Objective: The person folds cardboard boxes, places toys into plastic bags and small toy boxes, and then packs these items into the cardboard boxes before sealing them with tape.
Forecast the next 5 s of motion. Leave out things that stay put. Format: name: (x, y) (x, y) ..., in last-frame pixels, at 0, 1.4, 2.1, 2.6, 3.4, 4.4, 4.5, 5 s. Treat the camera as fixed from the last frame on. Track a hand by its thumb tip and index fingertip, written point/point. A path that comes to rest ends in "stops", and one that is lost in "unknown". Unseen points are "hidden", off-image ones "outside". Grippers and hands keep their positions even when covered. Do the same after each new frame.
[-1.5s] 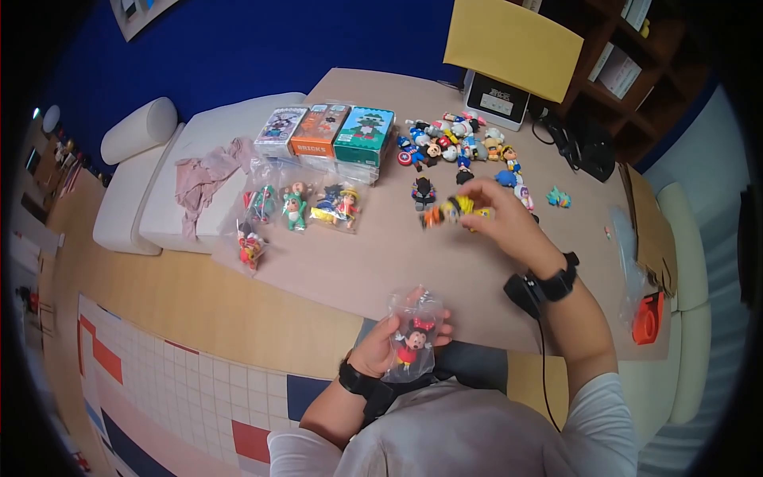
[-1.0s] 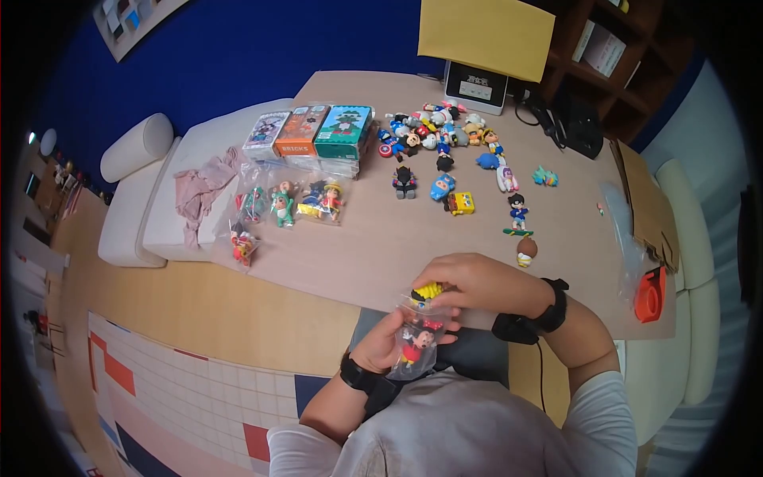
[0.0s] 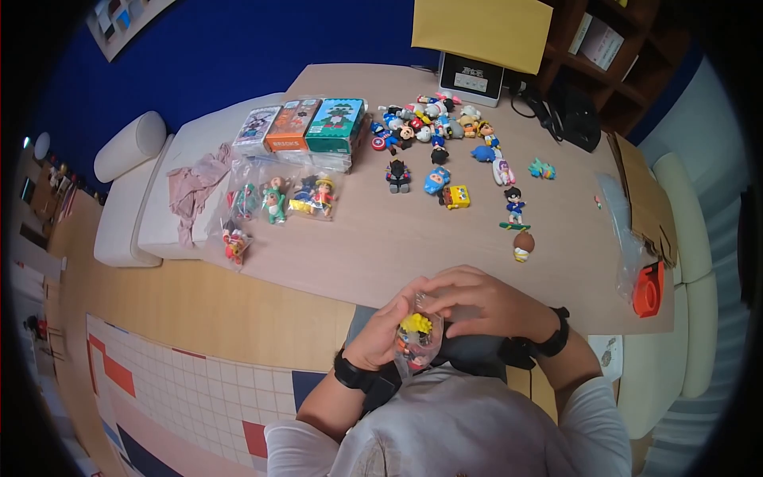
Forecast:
yellow-haired toy figure: (415, 327) (444, 273) hidden hidden (431, 281) (286, 223) stops
clear bag with Minnie Mouse toy: (418, 340) (457, 281) (470, 293) (472, 303) (442, 301) (279, 236) stops
clear plastic bag: hidden hidden hidden hidden hidden (635, 265) (631, 272) (455, 288)
left hand: (397, 299)/(432, 278) (441, 275)/(439, 269) (458, 292)/(461, 279) (456, 300)/(457, 302) (447, 328)/(421, 275) (311, 269)/(286, 248) (324, 276)/(301, 254) (451, 307)/(443, 247)
right hand: (447, 332)/(437, 312) (506, 275)/(508, 264) (478, 282)/(480, 281) (487, 296)/(490, 292) (474, 289)/(469, 285) (626, 285)/(634, 279) (625, 289)/(630, 284) (473, 329)/(480, 320)

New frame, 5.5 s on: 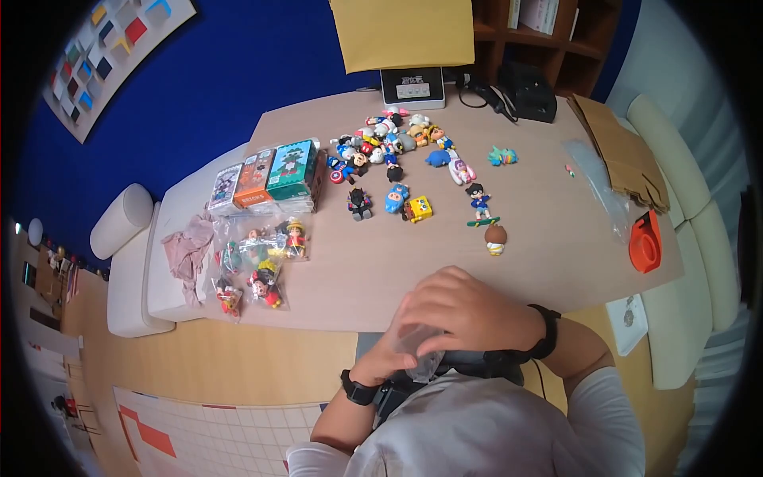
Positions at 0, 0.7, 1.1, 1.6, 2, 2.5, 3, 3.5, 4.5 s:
clear plastic bag: (420, 348) (386, 314) (382, 314) (389, 320) (414, 337) (407, 340) (402, 338) (382, 335) (396, 342)
blue soccer player figure: (393, 168) (393, 168) (389, 141) (417, 213) (410, 270) (409, 322) (415, 344) (394, 338) (412, 351)
dark robot figure: (359, 204) (359, 204) (359, 204) (359, 204) (359, 204) (359, 204) (359, 204) (359, 206) (385, 283)
left hand: (415, 364)/(417, 287) (375, 317)/(394, 274) (362, 319)/(385, 271) (371, 323)/(391, 271) (404, 351)/(430, 296) (392, 329)/(423, 295) (393, 327)/(423, 296) (371, 330)/(379, 282) (369, 324)/(418, 298)
right hand: (423, 349)/(413, 324) (390, 235)/(383, 232) (392, 172)/(385, 171) (401, 174)/(403, 183) (377, 243)/(403, 238) (387, 296)/(419, 292) (408, 317)/(411, 311) (342, 202)/(356, 188) (388, 287)/(373, 267)

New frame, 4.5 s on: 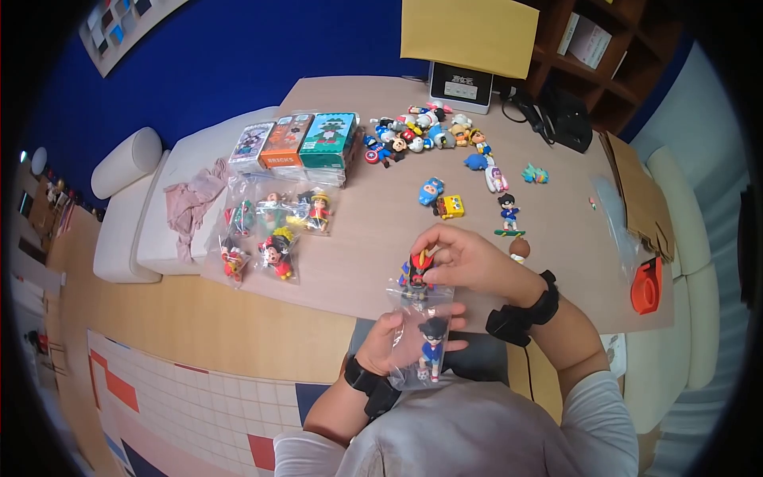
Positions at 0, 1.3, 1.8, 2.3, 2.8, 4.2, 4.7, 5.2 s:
clear plastic bag: (420, 336) (428, 340) (432, 276) (448, 262) (455, 268) (468, 308) (458, 312) (424, 294)
blue soccer player figure: (432, 348) (439, 344) hidden hidden hidden hidden hidden (429, 308)
dark robot figure: (416, 274) (431, 311) (440, 256) hidden hidden hidden (441, 311) (411, 300)
left hand: (398, 314)/(447, 295) (414, 301)/(444, 287) (429, 262)/(422, 249) (442, 263)/(441, 255) (427, 256)/(419, 251) (457, 296)/(464, 290) (408, 308)/(410, 309) (424, 303)/(405, 268)
right hand: (427, 279)/(413, 255) (439, 325)/(424, 302) (444, 266)/(443, 246) (449, 272)/(448, 263) (486, 259)/(483, 254) (479, 289)/(486, 285) (495, 293)/(502, 291) (484, 267)/(478, 259)

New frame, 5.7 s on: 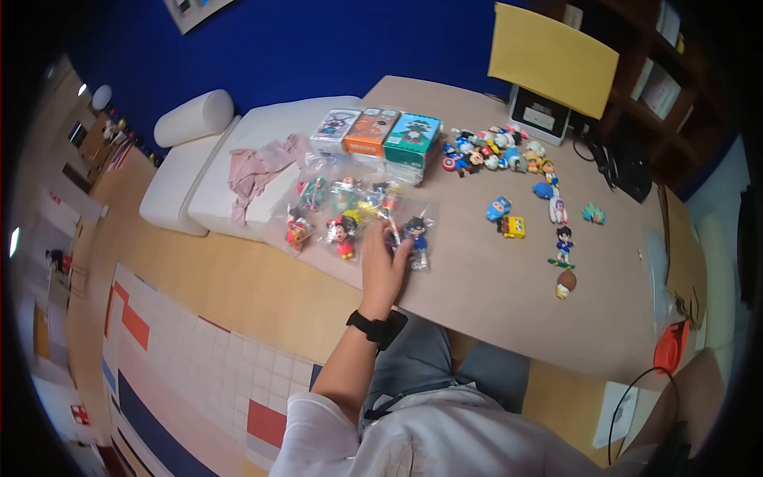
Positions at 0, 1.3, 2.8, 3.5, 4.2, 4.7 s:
right hand: (626, 321)/(627, 296) (575, 314)/(574, 295) (594, 320)/(593, 304) (606, 330)/(605, 316) (617, 339)/(616, 328) (623, 348)/(622, 337)

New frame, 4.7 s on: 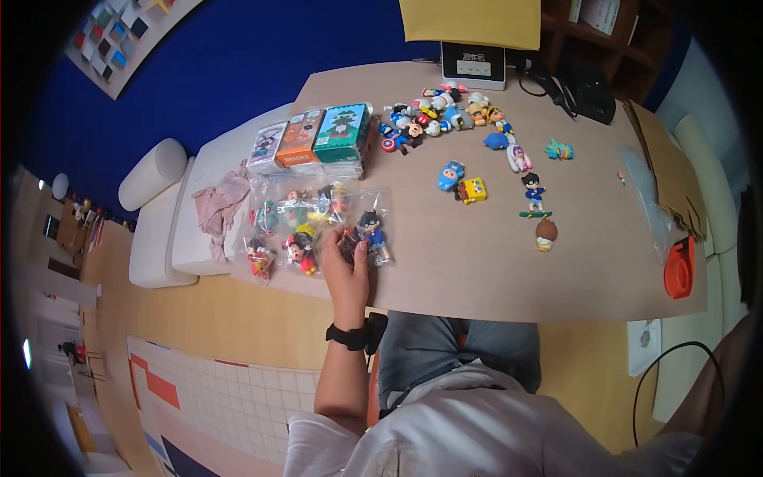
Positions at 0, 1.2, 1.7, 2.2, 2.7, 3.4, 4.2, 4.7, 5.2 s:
teal toy box: (341, 131) (341, 131) (350, 127) (375, 134) (450, 251) (482, 264) (488, 265) (481, 267) (480, 268)
left hand: (361, 244)/(339, 228) (360, 202)/(334, 178) (360, 141)/(326, 126) (363, 133)/(346, 125) (450, 289)/(438, 246) (481, 275)/(444, 219) (448, 283)/(457, 270) (421, 259)/(418, 238) (360, 212)/(340, 194)
right hand: (620, 303)/(617, 289) (643, 312)/(641, 302) (645, 321)/(644, 313) (650, 326)/(648, 320) (650, 329)/(649, 323) (546, 348)/(542, 338) (495, 297)/(509, 252) (489, 289)/(506, 245) (486, 291)/(503, 249)

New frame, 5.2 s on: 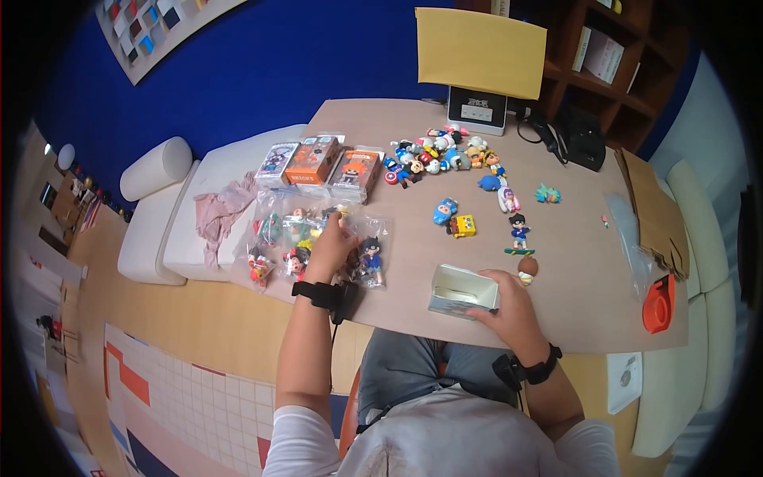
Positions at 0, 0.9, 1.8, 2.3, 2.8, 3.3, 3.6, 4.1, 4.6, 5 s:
yellow-haired toy figure: (305, 247) (305, 247) (305, 247) (305, 247) (305, 247) (305, 247) (305, 247) (305, 247) (309, 251) (438, 291)
clear bag with Minnie Mouse toy: (298, 261) (298, 261) (298, 261) (298, 261) (298, 261) (298, 261) (298, 261) (298, 261) (303, 268) (431, 294)
clear plastic bag: (370, 253) (463, 291) (485, 289) (476, 288) (448, 286) hidden hidden hidden hidden hidden
teal toy box: (464, 293) (476, 294) (493, 293) (477, 278) (456, 282) (457, 288) (458, 286) (517, 280) (602, 267) (603, 265)
left hand: (359, 235)/(343, 217) (445, 284)/(459, 272) (471, 304)/(475, 283) (477, 323)/(469, 291) (420, 279)/(420, 248) (430, 291)/(439, 278) (438, 304)/(439, 286) (420, 294)/(405, 256) (297, 245)/(281, 232) (427, 287)/(422, 271)
right hand: (468, 314)/(486, 277) (469, 311)/(484, 273) (464, 310)/(482, 270) (495, 284)/(485, 265) (475, 282)/(469, 249) (469, 301)/(467, 279) (468, 301)/(466, 281) (524, 297)/(537, 271) (621, 282)/(635, 275) (448, 338)/(462, 295)

